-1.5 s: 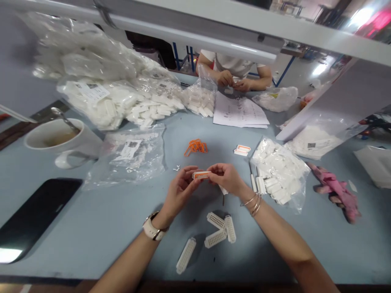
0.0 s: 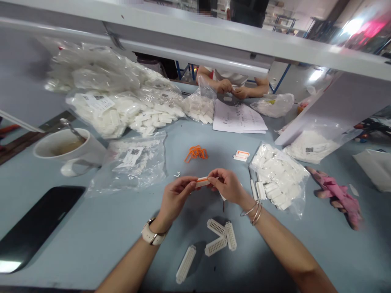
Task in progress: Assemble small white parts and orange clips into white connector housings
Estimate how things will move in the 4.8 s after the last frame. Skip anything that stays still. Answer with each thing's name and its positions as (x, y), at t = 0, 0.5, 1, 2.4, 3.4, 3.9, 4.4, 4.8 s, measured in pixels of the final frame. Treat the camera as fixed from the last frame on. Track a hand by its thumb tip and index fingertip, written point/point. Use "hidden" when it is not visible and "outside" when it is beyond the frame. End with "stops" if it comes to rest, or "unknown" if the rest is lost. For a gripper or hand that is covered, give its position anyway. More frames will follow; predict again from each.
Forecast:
white connector housing with orange clip: (203, 181) (202, 181) (204, 180) (204, 184) (201, 180) (200, 183) (212, 171) (234, 161)
left hand: (196, 183)/(196, 180) (198, 184)/(196, 180) (198, 184)/(197, 181) (197, 184)/(198, 183) (198, 186)/(196, 177) (197, 188)/(195, 180) (200, 185)/(200, 176) (202, 189)/(203, 183)
right hand: (208, 178)/(207, 181) (209, 175)/(210, 179) (206, 183)/(207, 178) (209, 181)/(209, 182) (207, 186)/(206, 179) (207, 183)/(206, 181) (220, 170)/(218, 170) (241, 161)/(237, 162)

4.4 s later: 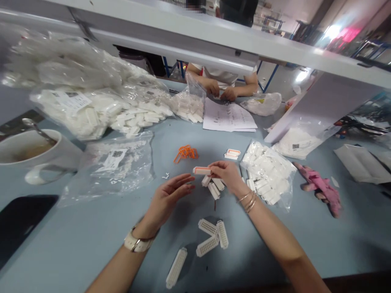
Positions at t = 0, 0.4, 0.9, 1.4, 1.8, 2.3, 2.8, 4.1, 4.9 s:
white connector housing with orange clip: (202, 171) (226, 159) (227, 153) stops
white-handled pick tool: (242, 187) (242, 187) (242, 187) (242, 187) (242, 187) (242, 179) hidden (251, 195) (240, 207)
white perforated connector housing: (177, 268) (177, 268) (177, 268) (177, 268) (177, 268) (177, 268) (177, 268) (191, 257) (197, 241)
white perforated connector housing: (208, 227) (208, 227) (208, 227) (207, 227) (210, 227) (215, 216) stops
white perforated connector housing: (222, 234) (222, 234) (222, 234) (219, 231) (225, 229) (230, 227) stops
white perforated connector housing: (207, 246) (207, 246) (207, 246) (207, 246) (207, 234) (210, 230) stops
white connector housing: hidden (227, 181) (227, 181) (227, 181) (227, 181) (227, 181) (227, 182) (228, 182) (220, 187)
left hand: (190, 185)/(190, 176) (192, 189)/(193, 183) (199, 216)/(193, 213) (190, 253)/(187, 236) (193, 246)/(188, 233) (197, 234)/(188, 231) (197, 233)/(188, 231) (192, 246)/(187, 239) (199, 199)/(198, 191)
right hand: (211, 169)/(209, 169) (233, 160)/(229, 161) (229, 159)/(225, 153) (209, 255)/(196, 217) (208, 250)/(201, 221) (241, 184)/(241, 180) (236, 190)/(231, 185) (237, 181)/(235, 181) (227, 192)/(226, 195)

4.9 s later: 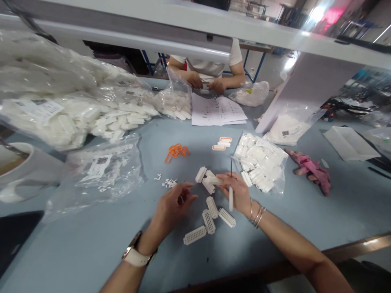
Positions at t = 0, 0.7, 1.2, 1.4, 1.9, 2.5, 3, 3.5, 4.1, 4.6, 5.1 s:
white connector housing with orange clip: (219, 147) (219, 147) (219, 147) (219, 147) (219, 147) (219, 147) (219, 147) (220, 148) (231, 141) stops
white-handled pick tool: (231, 197) (227, 202) (222, 196) (224, 194) (227, 193) (223, 194) (223, 200) (235, 200) (240, 200) (240, 204) (230, 217)
white connector housing: (214, 181) (204, 192) (198, 188) (202, 184) (204, 181) (204, 181) (205, 176) (220, 154) stops
white connector housing: (210, 174) (210, 174) (210, 174) (210, 174) (210, 174) (210, 174) (216, 165) (224, 163) (224, 163) (222, 154) (220, 144)
white connector housing: (208, 186) (208, 186) (208, 186) (208, 186) (208, 186) (208, 186) (211, 170) (224, 169) (224, 169) (224, 159) (222, 149)
left hand: (194, 195)/(192, 188) (198, 196)/(199, 193) (195, 193)/(194, 186) (196, 193)/(194, 177) (196, 194)/(194, 188) (188, 185)/(189, 178) (198, 180)/(208, 162) (213, 161)/(214, 148) (222, 148)/(222, 135) (220, 168)/(222, 151) (201, 222)/(198, 180)
right hand: (221, 185)/(220, 188) (212, 198)/(220, 196) (215, 191)/(211, 184) (217, 187)/(212, 179) (218, 185)/(221, 190) (218, 187)/(212, 177) (214, 194)/(206, 187) (220, 195)/(214, 182) (218, 197)/(214, 190) (219, 198)/(213, 192) (212, 226)/(204, 210)

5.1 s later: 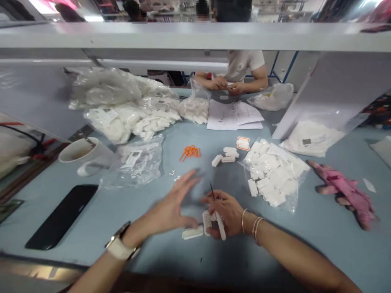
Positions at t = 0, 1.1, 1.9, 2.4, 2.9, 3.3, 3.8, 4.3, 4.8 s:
white-handled pick tool: (221, 225) (198, 211) (216, 200) (213, 201) (216, 197) (216, 200) (215, 202) (214, 199) (213, 199)
white perforated connector housing: (192, 233) (196, 191) (197, 185) (201, 189) (198, 185) stops
white perforated connector housing: (214, 216) (222, 180) stops
white perforated connector housing: (207, 222) (221, 184) stops
left hand: (198, 223)/(201, 181) (198, 192)/(198, 189) (195, 187)/(193, 181) (198, 191)/(200, 181) (182, 178)/(186, 172) (172, 176)/(178, 172) (172, 178)/(176, 177) (171, 179)/(173, 182) (188, 185)/(192, 187)
right hand: (209, 230)/(202, 212) (193, 204)/(196, 197) (202, 189)/(213, 192) (202, 195)/(209, 194) (204, 189)/(212, 190) stops

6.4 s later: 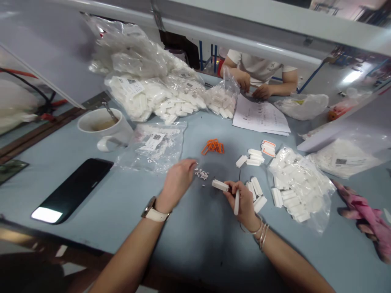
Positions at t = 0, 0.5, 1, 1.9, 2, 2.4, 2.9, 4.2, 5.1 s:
left hand: (195, 167)/(199, 166) (194, 168)/(196, 170) (214, 182)/(216, 183) (215, 183)/(215, 185) (215, 183)/(214, 185) (216, 182)/(215, 186) (217, 184)/(218, 186) (217, 184)/(218, 186) (196, 164)/(197, 166)

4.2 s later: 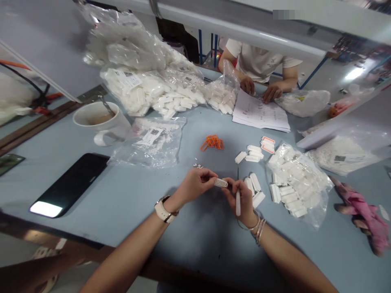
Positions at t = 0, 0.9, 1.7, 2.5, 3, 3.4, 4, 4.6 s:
left hand: (216, 180)/(217, 182) (195, 160)/(196, 162) (214, 180)/(217, 183) (213, 180)/(215, 183) (216, 181)/(220, 181) (201, 169)/(202, 170) (202, 176)/(204, 180) (214, 180)/(217, 183)

